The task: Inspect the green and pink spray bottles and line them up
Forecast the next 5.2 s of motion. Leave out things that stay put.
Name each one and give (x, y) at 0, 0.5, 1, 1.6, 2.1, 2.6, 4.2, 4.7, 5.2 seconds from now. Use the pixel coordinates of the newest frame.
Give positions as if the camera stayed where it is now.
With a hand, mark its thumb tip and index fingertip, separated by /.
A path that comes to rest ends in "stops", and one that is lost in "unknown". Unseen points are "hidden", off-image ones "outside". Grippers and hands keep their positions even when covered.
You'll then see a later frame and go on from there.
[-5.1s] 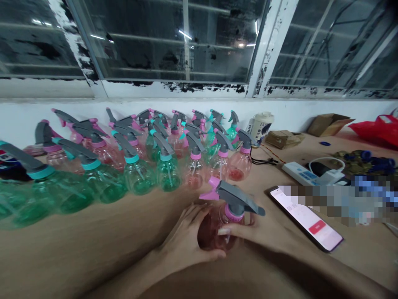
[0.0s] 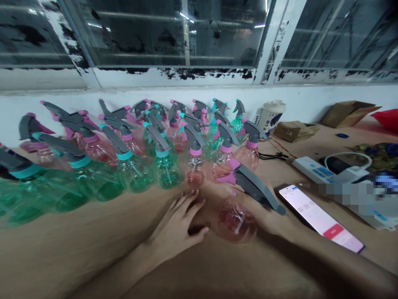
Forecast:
pink spray bottle: (239, 211) (241, 211) (242, 211) (243, 211) (242, 211) (242, 211) (243, 227) (297, 168) (270, 154)
right hand: (229, 190)/(236, 199) (228, 188)/(237, 196) (232, 190)/(229, 177) (231, 190)/(239, 196) (231, 190)/(230, 192) (232, 190)/(234, 195) (250, 214)/(247, 200) (306, 154)/(306, 158) (274, 147)/(277, 150)

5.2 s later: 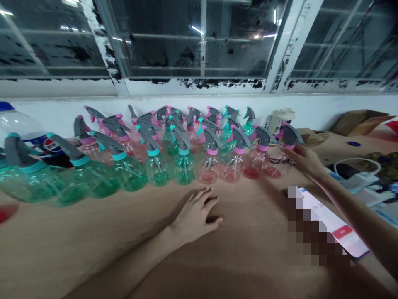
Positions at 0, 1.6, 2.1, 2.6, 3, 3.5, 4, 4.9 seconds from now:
green spray bottle: (11, 179) (4, 189) outside outside (216, 239) (247, 222) (245, 209) (246, 202)
left hand: (221, 221)/(219, 200) (7, 176)/outside outside (79, 293)/(71, 239) (231, 253)/(210, 217) (260, 253)/(232, 209) (204, 216)/(205, 202) (204, 219)/(206, 204)
right hand: (284, 150)/(287, 152) (195, 272)/(194, 268) (201, 266)/(198, 262) (207, 256)/(202, 247) (222, 247)/(229, 186) (237, 205)/(235, 189) (237, 201)/(232, 187) (231, 191)/(233, 190)

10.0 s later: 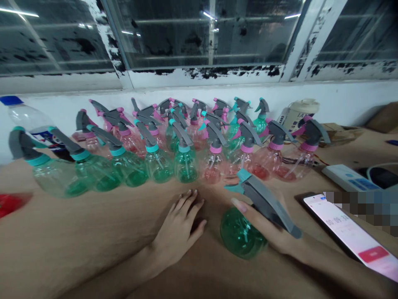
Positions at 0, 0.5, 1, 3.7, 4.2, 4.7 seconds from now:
green spray bottle: (246, 224) (247, 224) (248, 224) (17, 186) (22, 185) (23, 176)
left hand: (203, 221)/(204, 202) (203, 220)/(203, 202) (202, 221)/(204, 202) (27, 187)/(16, 177) (29, 187)/(16, 177) (24, 184)/(4, 170)
right hand: (237, 203)/(233, 197) (234, 202)/(237, 204) (233, 218)/(230, 189) (206, 240)/(205, 219) (204, 241)/(203, 221) (201, 241)/(201, 222)

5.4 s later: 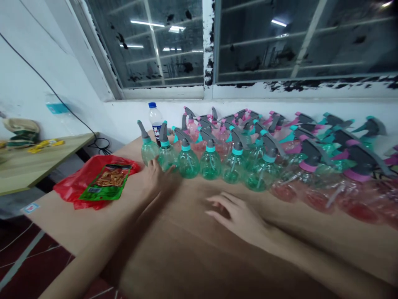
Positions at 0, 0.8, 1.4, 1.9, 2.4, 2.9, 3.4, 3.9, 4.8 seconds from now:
green spray bottle: (167, 154) (168, 153) (168, 167) (230, 210) (350, 256) (378, 259) (346, 247) (344, 248) (357, 248)
left hand: (173, 166)/(160, 156) (174, 162)/(160, 156) (172, 181)/(159, 173) (222, 233)/(207, 207) (298, 294)/(289, 248) (311, 292)/(300, 228) (313, 282)/(296, 223) (317, 285)/(298, 223) (309, 262)/(308, 228)
right hand: (212, 214)/(208, 204) (189, 181)/(189, 167) (212, 181)/(211, 178) (246, 241)/(251, 183) (321, 234)/(325, 193) (348, 238)/(333, 199) (347, 240)/(330, 195) (340, 234)/(312, 201) (336, 224)/(329, 211)

